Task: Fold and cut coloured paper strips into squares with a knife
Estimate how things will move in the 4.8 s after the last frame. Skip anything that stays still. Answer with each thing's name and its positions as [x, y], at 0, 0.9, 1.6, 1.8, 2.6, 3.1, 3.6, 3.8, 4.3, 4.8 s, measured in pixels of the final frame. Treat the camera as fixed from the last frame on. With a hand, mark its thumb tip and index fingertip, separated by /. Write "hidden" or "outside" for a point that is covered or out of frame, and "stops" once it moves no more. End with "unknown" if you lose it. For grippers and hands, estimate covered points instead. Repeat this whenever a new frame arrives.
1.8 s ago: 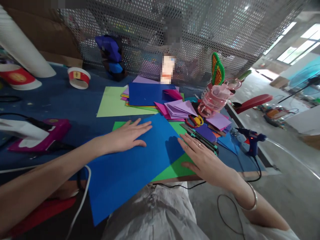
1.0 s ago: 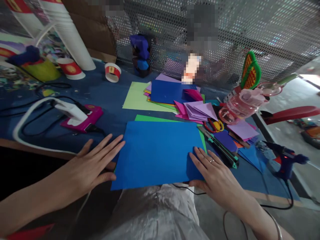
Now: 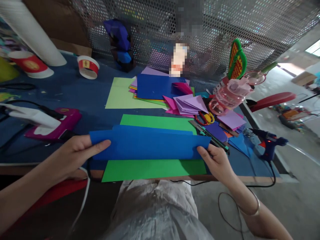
bright blue paper sheet: [153, 145] [154, 144] [156, 145] [157, 144] [158, 144] [154, 149] [157, 150] stops
left hand: [117, 140]/[112, 145] [156, 179]/[172, 155] [159, 175]/[168, 148] [158, 169]/[165, 142] [157, 164]/[159, 136] [157, 165]/[160, 141] [158, 167]/[160, 142] [158, 167]/[161, 142] [158, 170]/[161, 142] [156, 169]/[161, 142]
right hand: [197, 147]/[208, 160] [174, 158]/[174, 137] [170, 161]/[170, 140] [170, 161]/[170, 139] [167, 161]/[171, 139] [166, 167]/[171, 141] [166, 168]/[169, 143] [166, 171]/[169, 144] stops

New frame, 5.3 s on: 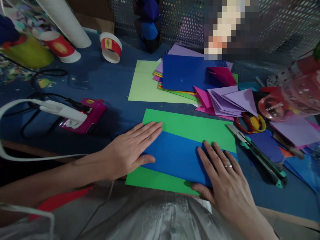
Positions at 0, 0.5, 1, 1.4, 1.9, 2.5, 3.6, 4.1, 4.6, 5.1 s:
bright blue paper sheet: [180, 156] [180, 153] [178, 153] [179, 159] [193, 163] [194, 158] [187, 154] [195, 156] [194, 157] [188, 158]
left hand: [156, 159]/[164, 130] [157, 138]/[152, 126] [161, 132]/[146, 129] [163, 138]/[139, 134] [160, 145]/[135, 140] [154, 134]/[149, 128] unknown
right hand: [190, 182]/[197, 150] [189, 183]/[197, 149] [192, 179]/[198, 147] [223, 162]/[234, 137] [253, 157]/[244, 158] [253, 159]/[248, 154] [251, 160]/[246, 153] [266, 163]/[251, 162] [251, 159]/[245, 162] [245, 157]/[241, 160]

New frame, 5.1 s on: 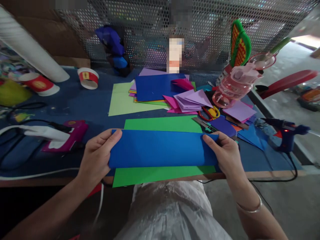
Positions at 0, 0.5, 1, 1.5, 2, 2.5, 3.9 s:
bright blue paper sheet: [162, 148] [163, 151] [161, 152] [164, 153] [162, 156] stops
left hand: [129, 133]/[125, 136] [130, 136]/[128, 136] [131, 137]/[129, 137] [127, 136]/[130, 142] [124, 139]/[125, 145] [127, 139]/[125, 147] [138, 150]/[167, 156]
right hand: [204, 137]/[207, 142] [201, 136]/[204, 142] [200, 136]/[204, 142] [200, 138]/[205, 143] [194, 137]/[201, 144] [193, 136]/[200, 142] [194, 137]/[199, 142]

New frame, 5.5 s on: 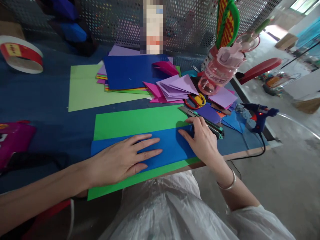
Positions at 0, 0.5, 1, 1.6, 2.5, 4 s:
bright blue paper sheet: [151, 150] [149, 150] [152, 150] [147, 152] [150, 149] [144, 155]
left hand: [147, 164]/[162, 153] [148, 164]/[155, 148] [147, 163]/[155, 144] [148, 165]/[156, 146] [165, 145]/[165, 140] [87, 172]/[90, 144]
right hand: [180, 129]/[186, 123] [158, 137]/[148, 119] [166, 140]/[154, 123] [183, 140]/[168, 130] [173, 141]/[169, 145] [168, 145]/[168, 143]

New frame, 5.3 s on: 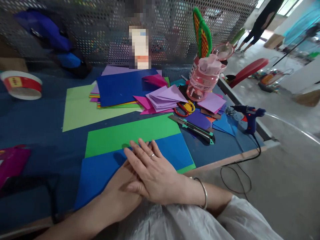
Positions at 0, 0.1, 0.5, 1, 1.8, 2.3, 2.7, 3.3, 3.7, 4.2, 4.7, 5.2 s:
bright blue paper sheet: [140, 170] [139, 164] [140, 164] [140, 165] [140, 164] [141, 156] [143, 150] [148, 146] [146, 147] [139, 148] [128, 166] [131, 159]
green and black utility knife: [194, 129] [194, 129] [194, 129] [194, 129] [191, 126] [207, 139] [210, 147] [206, 158] [210, 158] [202, 124] [206, 125] [206, 125]
left hand: [148, 176]/[162, 158] [150, 178]/[161, 157] [154, 177]/[157, 152] [127, 185]/[114, 153] [165, 178]/[163, 141] [160, 171]/[163, 129] [156, 165]/[167, 129] [158, 161]/[165, 127] [161, 160]/[164, 128] [161, 159]/[160, 131] [128, 191]/[149, 178] [133, 182]/[148, 167]
right hand: [124, 186]/[124, 151] [125, 192]/[126, 151] [144, 185]/[144, 147] [162, 176]/[164, 142] [192, 132]/[193, 123] [210, 147]/[209, 135] [212, 153]/[208, 140] [211, 162]/[205, 151] [217, 163]/[210, 151] [207, 130]/[206, 121] [160, 158]/[161, 158] [152, 159]/[152, 161]

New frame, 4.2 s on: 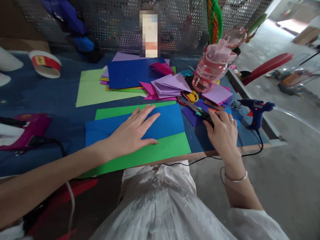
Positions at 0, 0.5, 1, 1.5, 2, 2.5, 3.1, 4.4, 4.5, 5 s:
bright blue paper sheet: [139, 127] [128, 142] [131, 136] [130, 135] [128, 136] [127, 136] [129, 132] [142, 130] [143, 128] [141, 130]
left hand: [158, 141]/[160, 115] [125, 162]/[145, 155] [130, 155]/[145, 146] [126, 158]/[138, 149] [126, 159]/[138, 149] [128, 158]/[139, 149] [129, 158]/[141, 145] [151, 151]/[153, 145] [149, 152]/[151, 148] [132, 156]/[138, 153]
right hand: [206, 120]/[207, 111] [157, 139]/[158, 141] [149, 139]/[150, 141] [142, 142]/[146, 143] [156, 140]/[160, 141] [167, 136]/[171, 138] [182, 130]/[186, 132] [167, 150]/[154, 142] stops

